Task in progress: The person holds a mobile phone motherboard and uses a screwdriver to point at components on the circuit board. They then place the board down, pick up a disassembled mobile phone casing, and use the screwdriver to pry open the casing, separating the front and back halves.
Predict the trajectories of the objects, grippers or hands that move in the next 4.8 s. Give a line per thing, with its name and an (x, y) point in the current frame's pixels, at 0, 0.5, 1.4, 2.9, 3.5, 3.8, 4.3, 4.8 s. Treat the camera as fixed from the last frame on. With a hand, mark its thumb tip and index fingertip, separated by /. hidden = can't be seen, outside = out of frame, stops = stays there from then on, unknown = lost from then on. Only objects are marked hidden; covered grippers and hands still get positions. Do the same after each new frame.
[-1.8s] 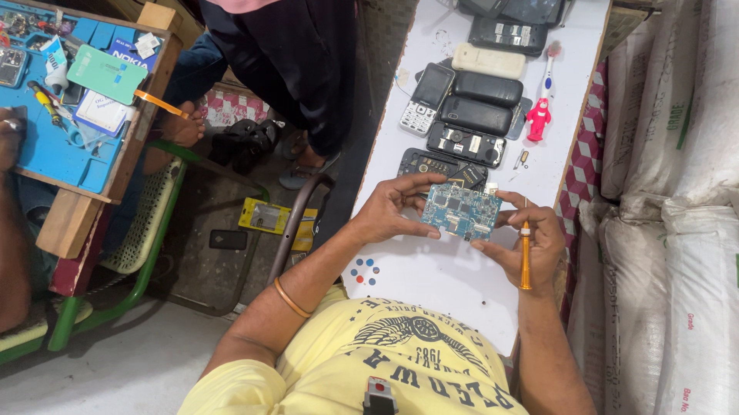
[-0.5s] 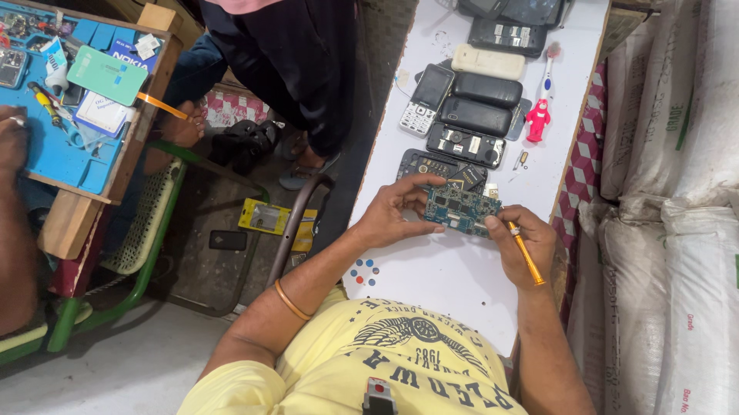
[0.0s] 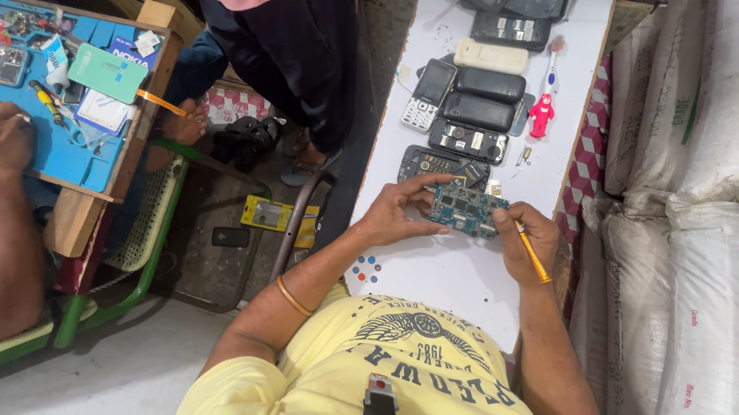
blue circuit board: (469, 211) (467, 208) (467, 204) (462, 201) (464, 203) (464, 203) (463, 199) (462, 194)
left hand: (443, 233)/(451, 177) (443, 231)/(450, 172) (443, 227)/(449, 171) (442, 232)/(438, 174) (443, 233)/(442, 177) (443, 234)/(442, 179) (443, 231)/(438, 174) (441, 224)/(438, 169)
right hand: (498, 212)/(497, 224) (496, 214)/(494, 221) (494, 215)/(495, 218) (495, 218)/(495, 197) (496, 221)/(493, 201) (496, 221)/(494, 213) stops

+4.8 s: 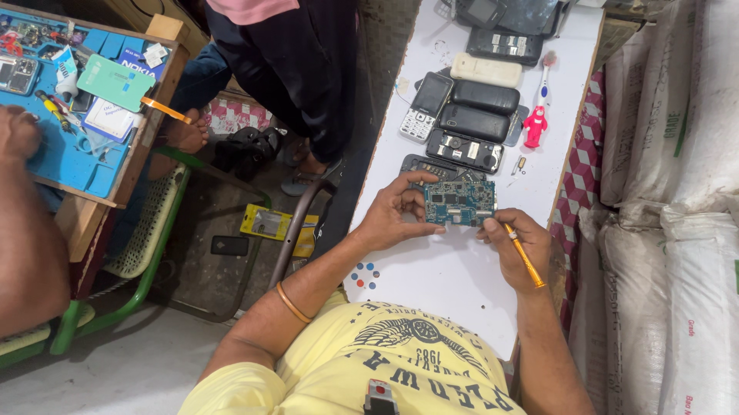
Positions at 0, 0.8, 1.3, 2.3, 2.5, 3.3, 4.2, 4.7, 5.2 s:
blue circuit board: (460, 203) (461, 204) (461, 201) (462, 202) (462, 203) (470, 211) (475, 213) (474, 204) (472, 206)
orange precision screwdriver: (521, 251) (523, 252) (525, 254) (526, 251) (525, 249) (529, 247) (534, 260) (538, 252) (533, 246)
left hand: (439, 232)/(436, 178) (439, 230)/(438, 175) (437, 227)/(436, 170) (439, 229)/(438, 174) (437, 231)/(437, 179) (442, 236)/(448, 177) (445, 229)/(452, 170) (447, 226)/(451, 166) (450, 231)/(452, 174)
right hand: (489, 223)/(487, 220) (490, 224)/(490, 218) (489, 224)/(490, 225) (495, 221)/(493, 216) (494, 219)/(492, 215) (500, 219)/(495, 219) (500, 223)/(502, 243) (509, 213)/(497, 222) (503, 215)/(497, 213)

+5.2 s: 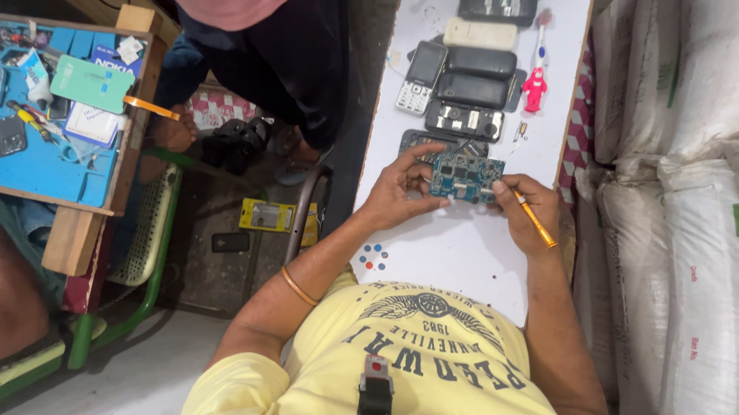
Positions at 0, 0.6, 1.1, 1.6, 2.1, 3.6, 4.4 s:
blue circuit board: (466, 178) (463, 172) (457, 166) (450, 163) (451, 159) (475, 194) (471, 202)
orange precision screwdriver: (530, 213) (547, 224) (561, 227) (558, 220) (575, 223) (531, 204) (523, 208)
left hand: (446, 205)/(444, 146) (443, 199)/(437, 145) (440, 195)/(430, 141) (437, 189)/(422, 137) (435, 186)/(421, 137) (450, 217)/(457, 159) (447, 200)/(453, 167)
right hand: (498, 184)/(492, 183) (524, 182)/(511, 166) (523, 181)/(512, 169) (576, 214)/(503, 221) (537, 189)/(515, 218) (505, 202)/(507, 198) (491, 214)/(502, 214)

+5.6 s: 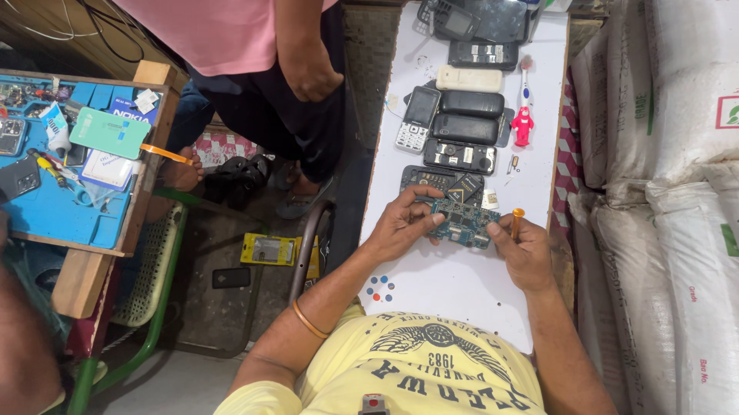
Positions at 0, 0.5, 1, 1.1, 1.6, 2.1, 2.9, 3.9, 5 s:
blue circuit board: (463, 222) (473, 218) (468, 216) (469, 215) (466, 216) (463, 214) (462, 216) (459, 216) (444, 205)
left hand: (439, 219)/(442, 196) (450, 246)/(448, 186) (452, 244)/(449, 188) (453, 244)/(448, 189) (451, 243)/(446, 190) (448, 240)/(444, 185) (445, 240)/(443, 183) (445, 244)/(437, 190) (433, 212)/(431, 178)
right hand: (495, 228)/(494, 238) (504, 222)/(500, 225) (509, 223)/(493, 218) (509, 223)/(493, 217) (506, 224)/(495, 223) (491, 228)/(494, 196) (473, 247)/(492, 201) (473, 244)/(490, 193) (524, 228)/(509, 220)

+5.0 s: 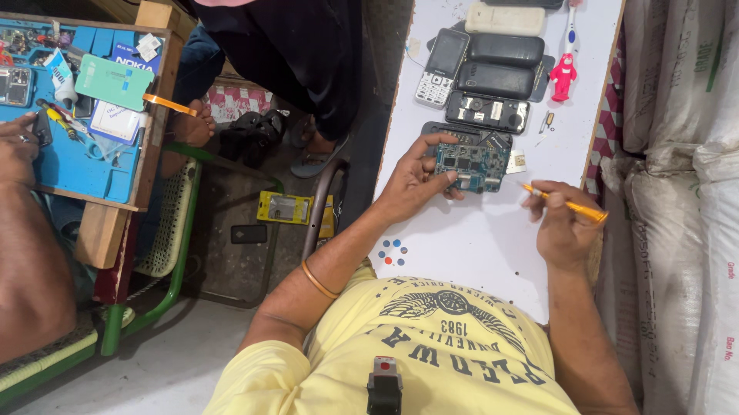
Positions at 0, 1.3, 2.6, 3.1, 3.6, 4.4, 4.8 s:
blue circuit board: (469, 168) (454, 207) (455, 167) (460, 171) (464, 173) (462, 171) (458, 162)
orange precision screwdriver: (559, 201) (498, 206) (503, 206) (519, 201) (517, 196) (516, 200) (497, 212)
left hand: (455, 175)/(456, 138) (456, 201)/(456, 158) (438, 177)/(439, 153) (444, 182)/(444, 157) (449, 186)/(452, 161) (446, 183)/(447, 158) (441, 176)/(440, 152)
right hand: (556, 197)/(540, 187) (483, 212)/(491, 197) (493, 202)/(499, 192) (510, 196)/(518, 187) (507, 188)/(514, 184) (505, 190)/(512, 190) (488, 202)/(491, 201)

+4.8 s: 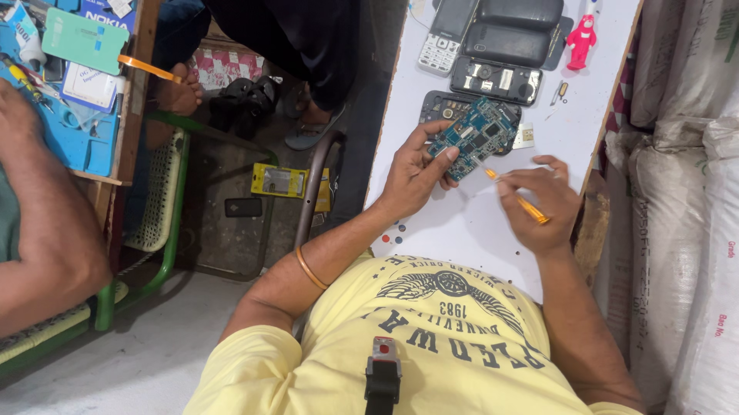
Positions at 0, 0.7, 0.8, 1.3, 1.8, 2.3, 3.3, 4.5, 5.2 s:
blue circuit board: (472, 138) (472, 139) (469, 139) (453, 135) (447, 136) (449, 142) (452, 145) (460, 149) (466, 149)
orange precision screwdriver: (513, 194) (540, 180) (533, 178) (512, 186) (510, 191) (510, 194) (504, 185) (475, 182) (479, 188)
left hand: (453, 154)/(453, 127) (451, 154)/(451, 127) (452, 152)/(452, 127) (417, 126)/(445, 136) (406, 111)/(468, 137) (407, 124)/(477, 131) (409, 123)/(481, 139) (423, 132)/(482, 141) (427, 134)/(485, 144)
right hand: (503, 182)/(506, 182) (531, 169)/(537, 166) (526, 172)/(533, 167) (500, 178)/(508, 174) (499, 183)/(504, 178) (499, 186)/(506, 181) (493, 178)/(500, 174) (461, 178)/(469, 173) (465, 183)/(473, 178)

